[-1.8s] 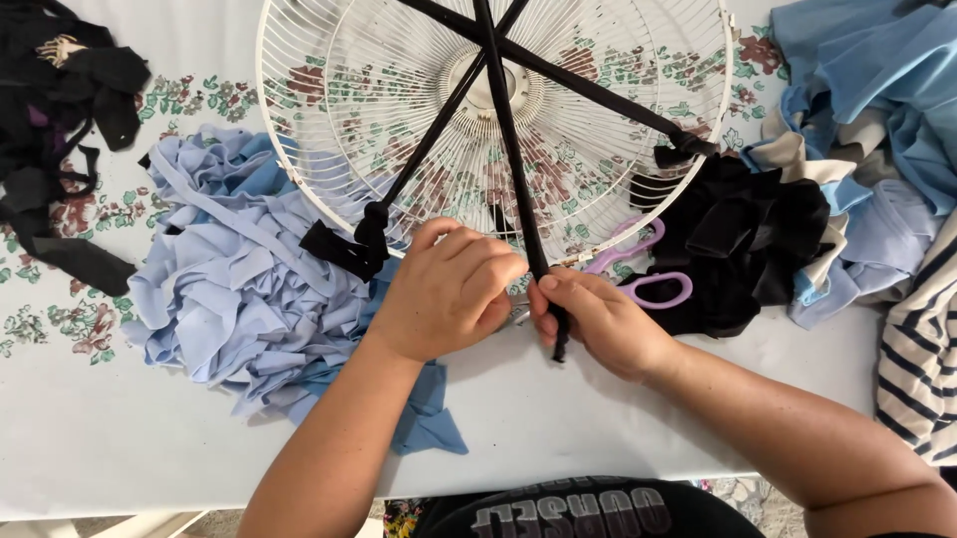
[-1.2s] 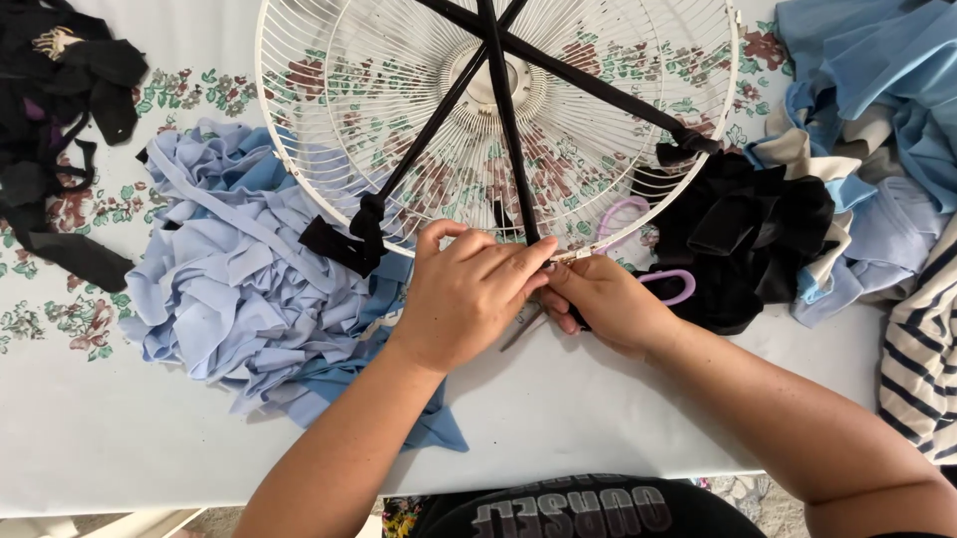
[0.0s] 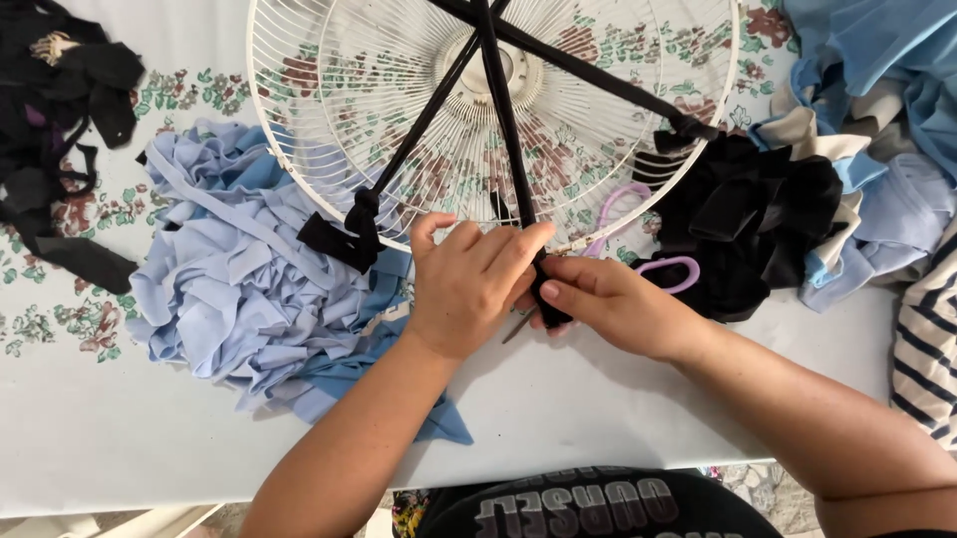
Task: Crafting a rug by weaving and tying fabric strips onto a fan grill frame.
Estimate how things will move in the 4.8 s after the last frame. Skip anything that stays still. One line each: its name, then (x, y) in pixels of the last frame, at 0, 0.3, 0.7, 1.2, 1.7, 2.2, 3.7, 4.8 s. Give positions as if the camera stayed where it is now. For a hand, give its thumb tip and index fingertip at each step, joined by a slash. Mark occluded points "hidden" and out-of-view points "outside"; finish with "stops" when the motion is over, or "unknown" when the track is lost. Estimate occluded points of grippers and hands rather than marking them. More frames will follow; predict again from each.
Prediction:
black fabric strip: (513, 149) (512, 146) (514, 146) (519, 147) (515, 147) (509, 147) (505, 138) (540, 107)
left hand: (532, 260)/(545, 227) (525, 261)/(543, 218) (530, 265)/(556, 224) (544, 267)/(560, 228) (534, 261)/(552, 236) (521, 266)/(546, 228) (522, 263)/(519, 176) (510, 239)/(504, 215)
right hand: (544, 285)/(523, 299) (546, 261)/(535, 294) (568, 266)/(560, 286) (557, 264)/(555, 291) (545, 265)/(545, 299) (554, 295)/(539, 290) (541, 228)/(543, 214) (504, 198)/(503, 188)

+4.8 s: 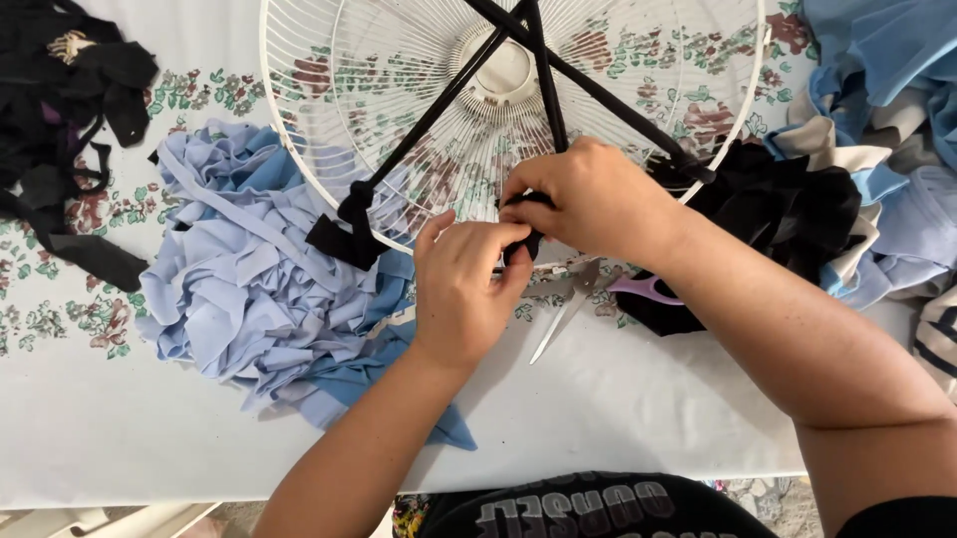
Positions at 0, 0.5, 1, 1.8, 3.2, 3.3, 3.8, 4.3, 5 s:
white wire fan grill: (502, 69) (505, 70) (503, 64) (489, 62) (500, 51) (504, 53) (507, 62) (504, 47) (489, 55)
black fabric strip: (553, 120) (530, 149) (531, 145) (522, 152) (528, 139) (527, 135) (614, 57) stops
left hand: (519, 250)/(514, 228) (527, 257)/(522, 244) (536, 262)/(528, 247) (532, 260)/(501, 233) (556, 242)/(573, 215) (555, 230)/(568, 212) (477, 236)/(469, 201) (548, 275)/(567, 257) (531, 236)/(566, 202)
right hand: (514, 210)/(513, 198) (556, 218)/(556, 201) (555, 263)/(557, 252) (555, 258)/(557, 242) (561, 295)/(573, 281) (568, 307)/(579, 295) (633, 220)/(631, 220) (621, 234)/(618, 191) (677, 208)/(689, 170)

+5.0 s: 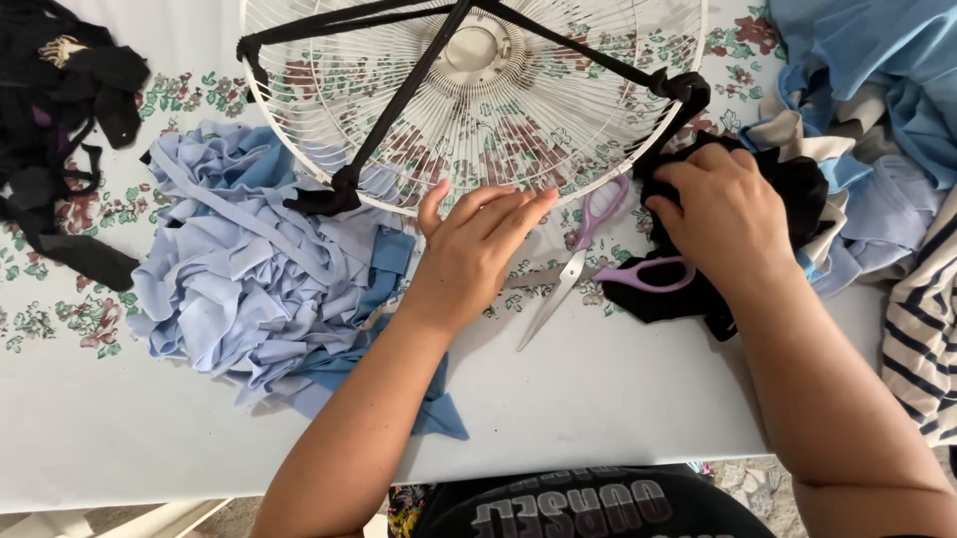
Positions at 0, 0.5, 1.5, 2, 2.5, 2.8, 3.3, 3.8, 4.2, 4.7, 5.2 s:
long black fabric strip: (680, 187) (584, 271) (482, 213) (541, 268) (511, 190) (516, 193) (539, 254) (504, 234) (549, 201) (535, 213) (547, 254)
left hand: (517, 229)/(550, 194) (555, 293)/(556, 269) (275, 179)/(298, 179) (513, 276)/(550, 250) (359, 203)/(390, 218) (270, 172)/(311, 202) (560, 291)/(563, 307) (479, 252)/(465, 226) (480, 244)/(487, 213) (375, 196)/(411, 211) (489, 284)/(527, 272)
right hand: (656, 200)/(665, 164) (603, 269)/(600, 251) (660, 232)/(638, 212) (570, 294)/(562, 231) (772, 118)/(762, 161) (773, 89)/(757, 145) (573, 287)/(563, 229) (554, 238)/(555, 238) (629, 170)/(631, 171) (764, 106)/(756, 175) (567, 263)/(564, 212)

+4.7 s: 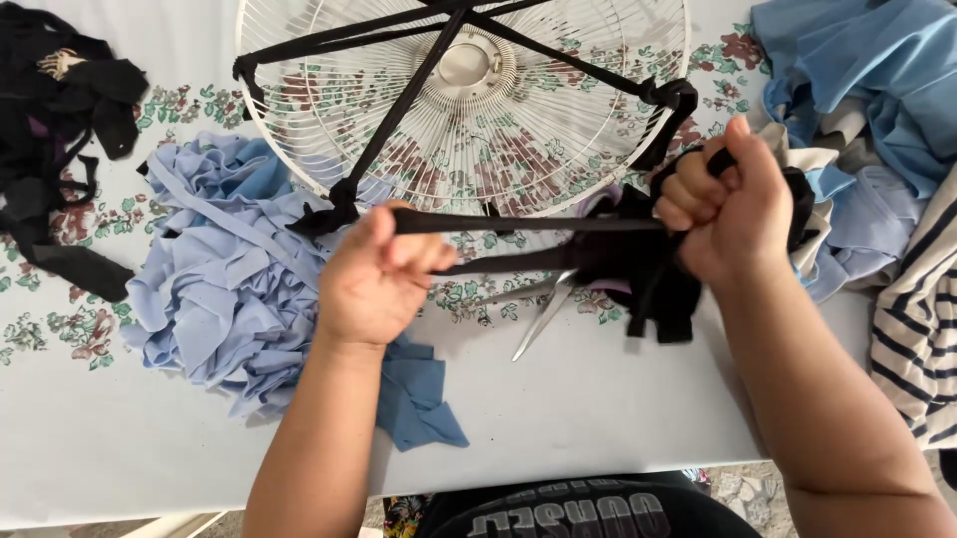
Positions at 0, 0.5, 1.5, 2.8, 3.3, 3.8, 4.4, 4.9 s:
long black fabric strip: (531, 224) (543, 264) (564, 251) (530, 210) (544, 252) (587, 245) (526, 236) (509, 214)
left hand: (374, 208)/(410, 223) (487, 294)/(524, 282) (508, 295)/(495, 288) (340, 239)/(339, 246) (438, 249)/(438, 244) (531, 277)/(521, 269) (459, 243)/(449, 269) (449, 242)/(454, 248)
right hand: (748, 120)/(742, 187) (562, 273)/(558, 223) (694, 183)/(680, 159) (809, 125)/(804, 121) (664, 232)/(636, 185) (673, 237)/(658, 220) (670, 200)/(659, 167) (604, 243)/(609, 205)

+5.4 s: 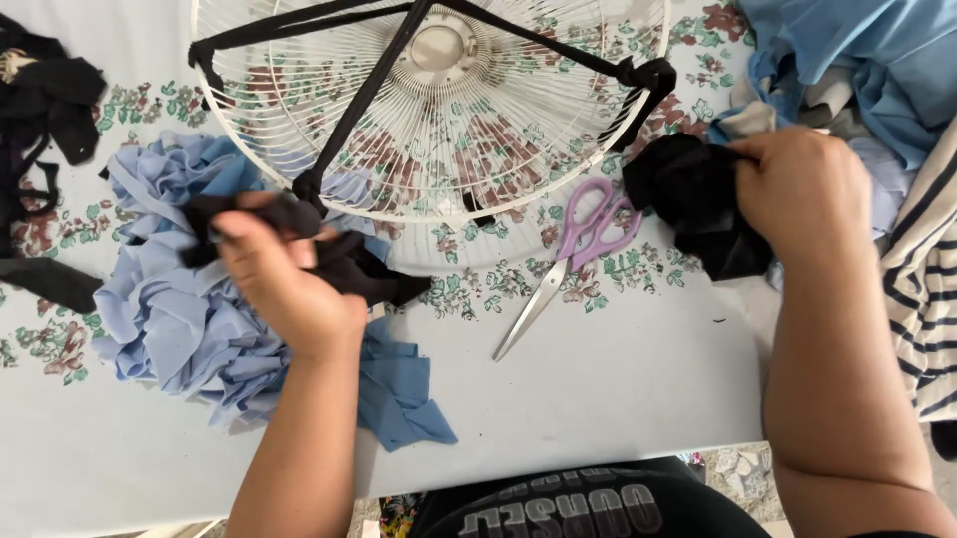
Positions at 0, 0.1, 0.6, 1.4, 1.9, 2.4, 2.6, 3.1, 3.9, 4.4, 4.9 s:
long black fabric strip: (321, 251) (381, 208) (526, 274) (559, 267) (562, 273) (543, 238) (535, 248) (537, 263) (519, 223) (540, 204) (521, 209)
left hand: (240, 228)/(279, 211) (376, 233)/(408, 231) (498, 279)/(525, 264) (551, 297)/(543, 250) (531, 287)/(540, 274) (387, 220)/(402, 247) (337, 202)/(357, 230) (527, 291)/(547, 260) (399, 238)/(417, 241) (414, 251)/(424, 272) (392, 245)/(436, 236)
right hand: (740, 159)/(733, 138) (707, 162)/(701, 125) (580, 250)/(566, 241) (599, 245)/(593, 223) (572, 276)/(552, 210) (770, 101)/(758, 168) (780, 89)/(776, 142) (548, 252)/(543, 223) (635, 185)/(639, 173) (755, 97)/(740, 138) (602, 182)/(617, 146)

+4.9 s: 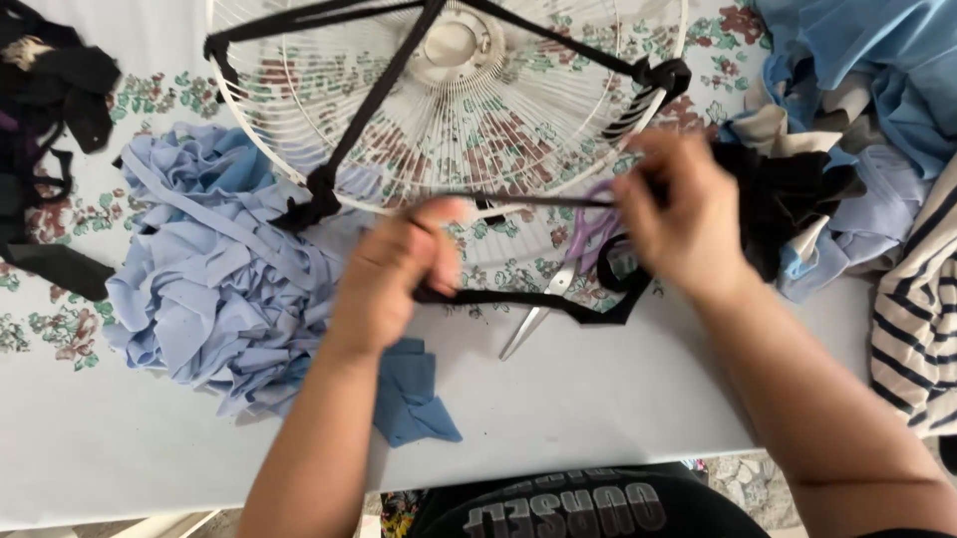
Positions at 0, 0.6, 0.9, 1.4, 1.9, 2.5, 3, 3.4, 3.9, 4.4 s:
long black fabric strip: (538, 202) (564, 218) (548, 209) (573, 228) (557, 266) (524, 170) (553, 239) (586, 175) (546, 256) (576, 191)
left hand: (408, 233)/(452, 226) (426, 225)/(444, 255) (450, 225)/(472, 235) (465, 248)/(472, 264) (528, 268)/(550, 255) (305, 177)/(339, 210) (513, 260)/(521, 255) (410, 205)/(423, 229) (528, 276)/(551, 264) (435, 210)/(457, 225)
right hand: (621, 176)/(638, 140) (789, 91)/(786, 156) (672, 148)/(679, 150) (784, 104)/(763, 164) (591, 238)/(585, 210) (830, 62)/(802, 122) (604, 234)/(602, 255) (875, 74)/(840, 135) (566, 267)/(559, 230) (808, 93)/(790, 146)

